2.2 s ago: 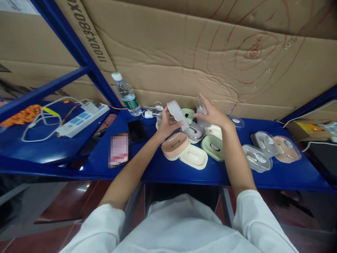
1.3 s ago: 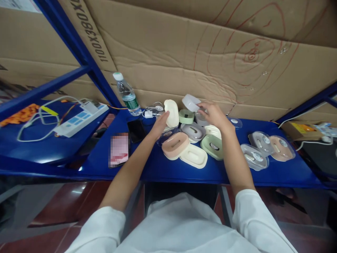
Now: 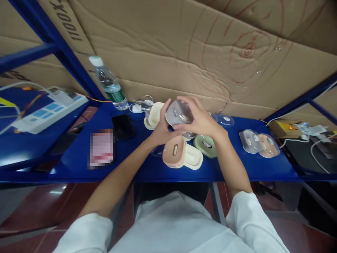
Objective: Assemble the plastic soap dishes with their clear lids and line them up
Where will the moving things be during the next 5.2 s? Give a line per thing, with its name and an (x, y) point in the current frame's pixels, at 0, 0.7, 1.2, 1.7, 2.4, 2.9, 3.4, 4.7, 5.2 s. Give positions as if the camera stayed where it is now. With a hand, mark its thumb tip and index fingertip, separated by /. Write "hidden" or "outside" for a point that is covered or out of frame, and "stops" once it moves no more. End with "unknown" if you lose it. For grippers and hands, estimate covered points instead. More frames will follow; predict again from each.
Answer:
gray soap dish tray: (179, 115) (173, 111) (170, 102) (187, 102) stops
cream soap dish base: (178, 123) (171, 119) (167, 112) (163, 108) (159, 105) stops
clear soap dish lid: (180, 112) (192, 107) (210, 127) stops
gray soap dish tray: (251, 141) (251, 141) (251, 141) (251, 141) (251, 141) (251, 141) (251, 141) (254, 141) (167, 111)
cream soap dish base: (250, 148) (250, 148) (250, 148) (250, 148) (250, 148) (250, 148) hidden (248, 143) (167, 119)
clear soap dish lid: (252, 139) (252, 139) (252, 139) (252, 139) (252, 139) (252, 139) (252, 139) (258, 140) (170, 107)
green soap dish tray: (206, 145) (206, 145) (206, 145) (206, 145) (206, 147) (210, 146) (233, 132) (227, 137) (227, 137)
clear soap dish lid: (157, 148) (157, 148) (157, 148) (157, 148) (157, 148) (157, 148) (144, 146) (155, 145) (155, 145)
left hand: (187, 137)/(174, 102) (176, 122)/(163, 97) (169, 114)/(159, 95) (168, 117)/(158, 100) (172, 166)/(183, 152) (159, 174)/(166, 164) (160, 168)/(154, 150) (166, 166)/(169, 154) (167, 113)/(160, 99)
right hand: (174, 129)/(176, 99) (184, 108)/(186, 89) (175, 107)/(176, 115) (196, 96)/(189, 95) (207, 159)/(206, 146) (211, 157)/(208, 148) (235, 141)/(237, 135) (245, 141)/(262, 138) (170, 116)/(172, 101)

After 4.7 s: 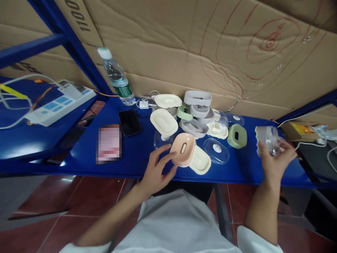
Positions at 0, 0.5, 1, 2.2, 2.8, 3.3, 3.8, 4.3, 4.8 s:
gray soap dish tray: (267, 141) (176, 107) (139, 94) (180, 90) (230, 108) (232, 113) stops
cream soap dish base: (261, 143) (176, 116) (138, 102) (168, 108) (171, 96) (168, 98) stops
clear soap dish lid: (272, 141) (179, 102) (186, 110) hidden (184, 114) (184, 114) hidden hidden hidden
pink soap dish tray: (284, 148) (284, 148) (284, 148) (284, 148) (284, 148) (276, 146) (248, 117) (171, 104) (180, 112)
cream soap dish base: (281, 156) (281, 156) (281, 156) (281, 156) (281, 156) (275, 153) (243, 121) (169, 113) (177, 120)
clear soap dish lid: (284, 146) (284, 146) (284, 146) (284, 146) (284, 146) (278, 144) (255, 117) (220, 93) (221, 98)
left hand: (174, 163)/(177, 152) (176, 109)/(169, 93) (150, 97)/(123, 81) (172, 116)/(156, 91) (171, 93)/(163, 84) (162, 113)/(159, 105) (187, 127)/(187, 100) (165, 108)/(165, 87) (173, 115)/(172, 94)
right hand: (257, 141)/(276, 139) (180, 112)/(182, 96) (181, 118)/(182, 101) (191, 97)/(183, 94) (230, 100)/(225, 101) (263, 130)/(276, 128) (239, 128)/(250, 107) (210, 99)/(216, 87) unknown

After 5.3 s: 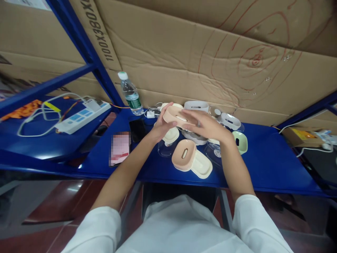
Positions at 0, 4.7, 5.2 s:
pink soap dish tray: (179, 115) (199, 104) (199, 104)
cream soap dish base: (178, 123) (172, 109) (172, 109)
pink soap dish tray: (184, 154) (194, 154) (195, 157)
cream soap dish base: (183, 166) (179, 155) (179, 155)
left hand: (176, 123)/(173, 103) (194, 168)/(197, 161) (194, 171)/(197, 164)

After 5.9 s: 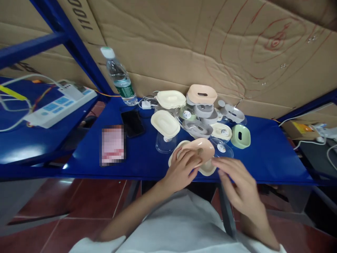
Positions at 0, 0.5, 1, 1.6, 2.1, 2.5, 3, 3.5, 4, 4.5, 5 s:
clear soap dish lid: (222, 131) (222, 131) (222, 131) (222, 131) (222, 131) (222, 131) (222, 131) (225, 131) (195, 163) (194, 159) (191, 160)
pink soap dish tray: (199, 152) (189, 155) (184, 159) (211, 164) (224, 163) (209, 161) (196, 160) (192, 163) stops
cream soap dish base: (179, 153) (174, 163) (174, 171) (170, 166) (148, 144) (155, 139) stops
cream soap dish base: (207, 167) (206, 163) (212, 161) (230, 165) (219, 170) (205, 169) (195, 167) (191, 169) hidden hidden hidden
clear soap dish lid: (222, 149) (222, 149) (222, 149) (222, 149) (222, 149) (222, 149) (236, 148) (241, 153) stops
left hand: (197, 165)/(203, 160) (185, 170)/(188, 155) (175, 173)/(178, 160) (168, 177)/(172, 169) (156, 152)/(153, 145) (166, 155)/(165, 142) (189, 173)/(193, 166) (185, 174)/(188, 169) (182, 173)/(188, 158) (182, 172)/(188, 159) (186, 174)/(185, 159)
right hand: (213, 179)/(209, 165) (207, 180)/(202, 169) (218, 174)/(217, 164) (219, 178)/(216, 174) (226, 177)/(225, 171) (212, 175)/(208, 168) (216, 155)/(212, 145) (220, 138)/(224, 130) (207, 181)/(202, 177) (201, 174)/(192, 169) (196, 174)/(194, 157)

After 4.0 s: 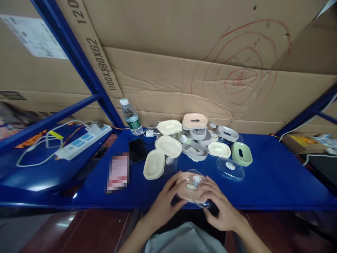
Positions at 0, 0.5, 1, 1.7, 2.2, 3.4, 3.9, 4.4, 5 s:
clear soap dish lid: (194, 185) (192, 181) (190, 181) (195, 176) (205, 170) (215, 169) stops
pink soap dish tray: (192, 188) (192, 184) (190, 185) (195, 178) (205, 172) (215, 172) stops
cream soap dish base: (154, 164) (154, 164) (154, 164) (155, 163) (164, 177) (182, 187) (181, 196) (179, 197) (178, 196)
cream soap dish base: hidden hidden hidden (194, 186) (205, 179) (215, 179) stops
green soap dish tray: (242, 153) (242, 153) (242, 153) (242, 153) (242, 153) (233, 157) (181, 186) (179, 187) (178, 186)
left hand: (182, 198)/(186, 180) (182, 196)/(186, 181) (186, 198)/(184, 182) (160, 180)/(159, 169) (160, 200)/(163, 193) (176, 205)/(174, 199) (173, 203)/(176, 186) (172, 202)/(173, 189) (169, 203)/(170, 193)
right hand: (208, 205)/(201, 200) (200, 197)/(191, 192) (195, 198)/(191, 178) (201, 192)/(196, 177) (216, 183)/(214, 166) (239, 176)/(241, 171) (196, 205)/(192, 196) (193, 204)/(186, 194) (192, 201)/(182, 193)

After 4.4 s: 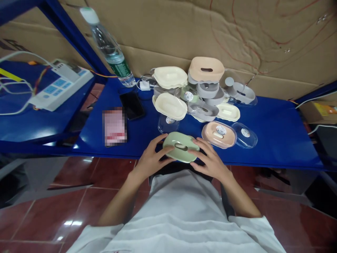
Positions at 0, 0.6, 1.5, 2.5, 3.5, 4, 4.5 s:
cream soap dish base: (180, 155) (179, 154) (186, 156) (188, 154) (235, 151) (248, 152) (255, 152)
green soap dish tray: (181, 147) (179, 145) (186, 147) (188, 147) (236, 145) (249, 146) (257, 146)
clear soap dish lid: (244, 136) (244, 136) (245, 136) (190, 146) (239, 144) (251, 144) (259, 145)
clear soap dish lid: (168, 124) (168, 124) (168, 124) (168, 124) (165, 127) (170, 135) (170, 132)
left hand: (173, 157)/(174, 148) (170, 159)/(170, 151) (176, 159)/(178, 153) (179, 159)/(181, 145) (169, 143)/(168, 137) (163, 147)/(165, 146) (163, 124)/(164, 113)
right hand: (193, 161)/(187, 153) (192, 158)/(183, 152) (241, 142)/(249, 131) (190, 160)/(186, 144) (236, 155)/(241, 143) (250, 156)/(256, 143) (243, 146)/(254, 135)

